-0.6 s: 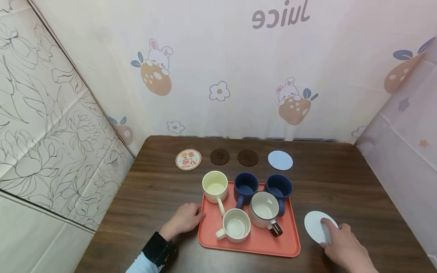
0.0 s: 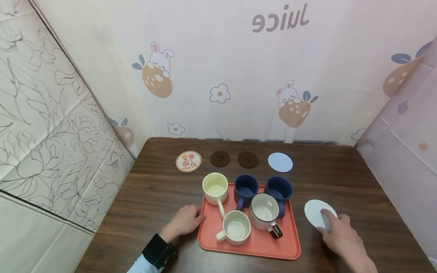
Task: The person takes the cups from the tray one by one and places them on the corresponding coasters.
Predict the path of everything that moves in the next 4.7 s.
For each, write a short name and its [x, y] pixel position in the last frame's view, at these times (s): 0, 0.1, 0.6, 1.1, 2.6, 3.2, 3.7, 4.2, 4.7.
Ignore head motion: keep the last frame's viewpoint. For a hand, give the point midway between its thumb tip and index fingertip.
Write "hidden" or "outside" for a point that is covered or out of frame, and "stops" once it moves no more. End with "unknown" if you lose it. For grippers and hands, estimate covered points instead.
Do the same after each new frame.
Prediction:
white round coaster: [320, 215] [320, 212] [320, 204] [318, 197] [311, 174] [312, 168] stops
right hand: [330, 224] [330, 220] [330, 211] [328, 203] [321, 179] [321, 174] [322, 171] [321, 170] [313, 187]

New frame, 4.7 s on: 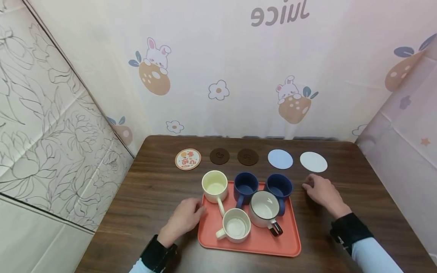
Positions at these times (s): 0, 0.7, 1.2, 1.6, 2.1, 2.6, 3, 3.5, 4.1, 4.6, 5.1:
pale yellow mug: [215, 187] [215, 186] [215, 188] [215, 189] [215, 188] [215, 188] [213, 185] [202, 173] [194, 163] [188, 158] [186, 154]
left hand: [212, 213] [229, 210] [223, 213] [218, 212] [218, 209] [219, 209] [217, 206] [207, 193] [198, 181] [193, 175] [191, 170]
right hand: [313, 185] [298, 207] stops

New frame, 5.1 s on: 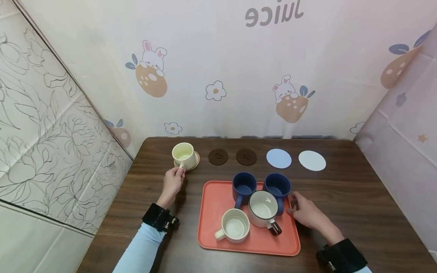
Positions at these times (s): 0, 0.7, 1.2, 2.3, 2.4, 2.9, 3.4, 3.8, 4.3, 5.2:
dark blue mug: [244, 187] [244, 187] [244, 187] [244, 187] [244, 187] [244, 187] [243, 188] [242, 188] [242, 188] [233, 180]
left hand: [189, 171] [189, 168] [189, 169] [234, 200] [241, 205] [246, 206] [243, 205] [240, 203] [241, 203] [233, 194]

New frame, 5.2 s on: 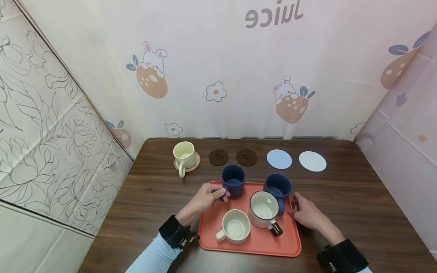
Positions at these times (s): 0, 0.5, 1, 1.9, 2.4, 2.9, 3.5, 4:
dark blue mug: [234, 180] [223, 169] [221, 161] [219, 154] [217, 151] stops
left hand: [234, 194] [227, 184] [226, 174] [225, 165] [223, 162] [223, 159] stops

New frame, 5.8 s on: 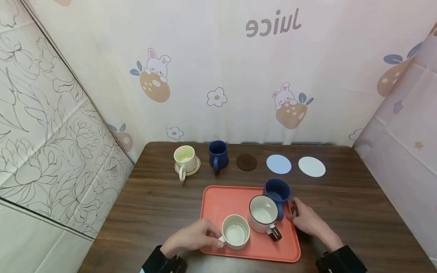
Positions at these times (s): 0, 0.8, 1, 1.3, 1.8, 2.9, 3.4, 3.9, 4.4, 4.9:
small cream cup: [236, 231] [235, 231] [235, 231] [234, 225] [231, 211] [238, 186] [242, 176] [243, 168] [243, 163] [245, 159]
left hand: [228, 249] [228, 247] [228, 246] [228, 240] [230, 227] [243, 202] [248, 191] [251, 182] [252, 176] [255, 170]

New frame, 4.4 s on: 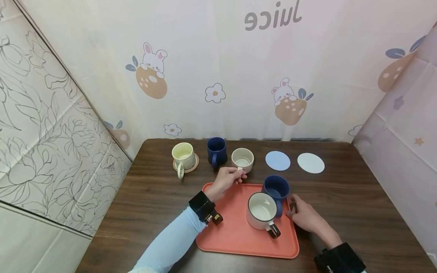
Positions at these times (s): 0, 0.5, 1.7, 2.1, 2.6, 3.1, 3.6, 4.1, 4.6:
small cream cup: [242, 160] [244, 156] [246, 153] stops
left hand: [251, 173] [254, 167] [257, 161] [257, 161] [250, 161] [229, 189] [209, 208] stops
right hand: [295, 208] [295, 208] [295, 209] [295, 210] [295, 209] [295, 209] [296, 210] [286, 210] [292, 211]

